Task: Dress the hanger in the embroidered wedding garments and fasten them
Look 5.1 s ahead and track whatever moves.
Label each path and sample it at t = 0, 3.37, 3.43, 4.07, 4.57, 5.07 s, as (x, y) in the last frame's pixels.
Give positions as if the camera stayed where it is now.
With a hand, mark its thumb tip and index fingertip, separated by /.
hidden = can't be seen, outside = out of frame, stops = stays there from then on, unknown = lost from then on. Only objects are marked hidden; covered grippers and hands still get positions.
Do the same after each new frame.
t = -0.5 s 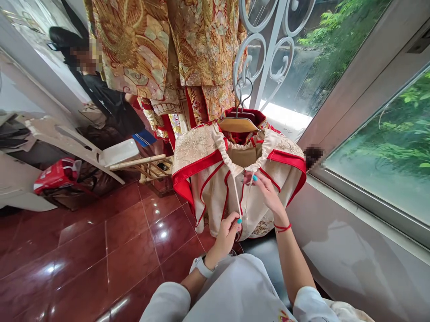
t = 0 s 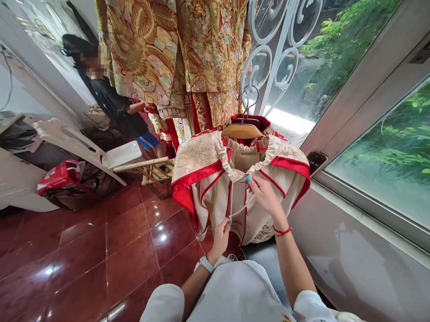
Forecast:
cream and red drawstring skirt: (241, 186) (248, 184) (249, 185) (247, 186) stops
left hand: (231, 222)/(233, 225) (189, 154)/(190, 166) (189, 152)/(190, 164) (258, 209)/(254, 222) (245, 210)/(236, 226) (245, 211)/(252, 223)
right hand: (251, 176)/(249, 184) (239, 166)/(249, 171) (239, 165)/(249, 171) (244, 164)/(251, 173) (252, 160)/(249, 166) (238, 178)/(230, 176)

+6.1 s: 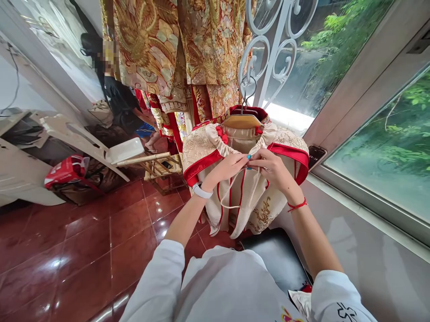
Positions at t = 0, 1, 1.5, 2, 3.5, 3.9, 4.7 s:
left hand: (250, 155)/(245, 168) (142, 152)/(134, 153) (176, 173)/(173, 169) (233, 157)/(231, 152) (225, 140)/(217, 153) (222, 155)/(225, 153) (237, 145)/(249, 137)
right hand: (251, 162)/(244, 169) (274, 158)/(274, 170) (268, 169)/(262, 163) (249, 153)/(247, 156) (271, 144)/(266, 148) (262, 157)/(255, 156) (238, 145)/(237, 149)

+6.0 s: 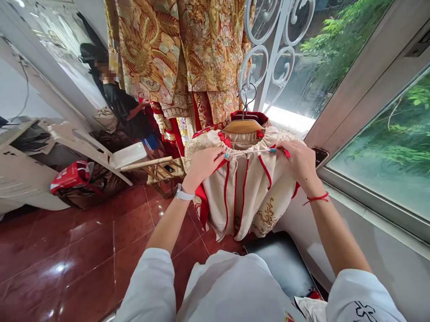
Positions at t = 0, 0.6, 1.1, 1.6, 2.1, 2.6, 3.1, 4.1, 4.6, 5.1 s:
cream and red drawstring skirt: (245, 181) (246, 179) (238, 177) (237, 177) (240, 174) (240, 160) (236, 165) (233, 169) (237, 164) (237, 171)
left hand: (225, 156)/(226, 158) (264, 129)/(266, 134) (261, 127)/(265, 131) (218, 160)/(217, 152) (223, 138)/(213, 142) (223, 132)/(216, 133) (218, 137)/(216, 135) (202, 130)/(204, 135) (195, 142)/(194, 136) (194, 142)/(198, 137)
right hand: (270, 151)/(270, 157) (310, 164)/(306, 142) (295, 182)/(293, 164) (276, 161)/(264, 152) (263, 142)/(265, 144) (263, 127)/(275, 135) (261, 147)/(262, 148) (239, 99)/(243, 76) (290, 166)/(297, 146) (298, 179)/(300, 161)

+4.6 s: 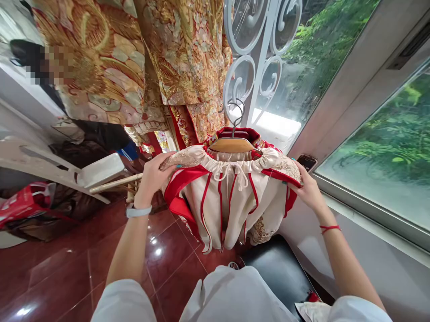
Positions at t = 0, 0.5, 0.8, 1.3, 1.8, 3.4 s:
cream and red drawstring skirt: (230, 188) (230, 196) (231, 196) (241, 199) (234, 201) (231, 193)
left hand: (178, 165)/(177, 156) (177, 165)/(181, 158) (177, 168)/(179, 156) (259, 145)/(267, 144) (221, 161)/(219, 140) (173, 213)/(171, 210)
right hand: (285, 182)/(291, 159) (296, 198)/(295, 176) (292, 194)/(301, 171) (308, 193)/(304, 167) (287, 190)/(298, 169) (302, 213)/(302, 211)

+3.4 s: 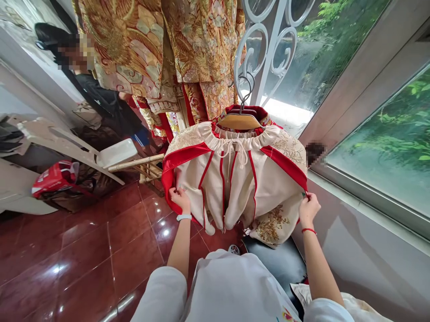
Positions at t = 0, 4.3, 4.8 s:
white cloth garment: (346, 306) (184, 232) hidden
right hand: (304, 197)/(304, 196) (246, 237)/(238, 229) unknown

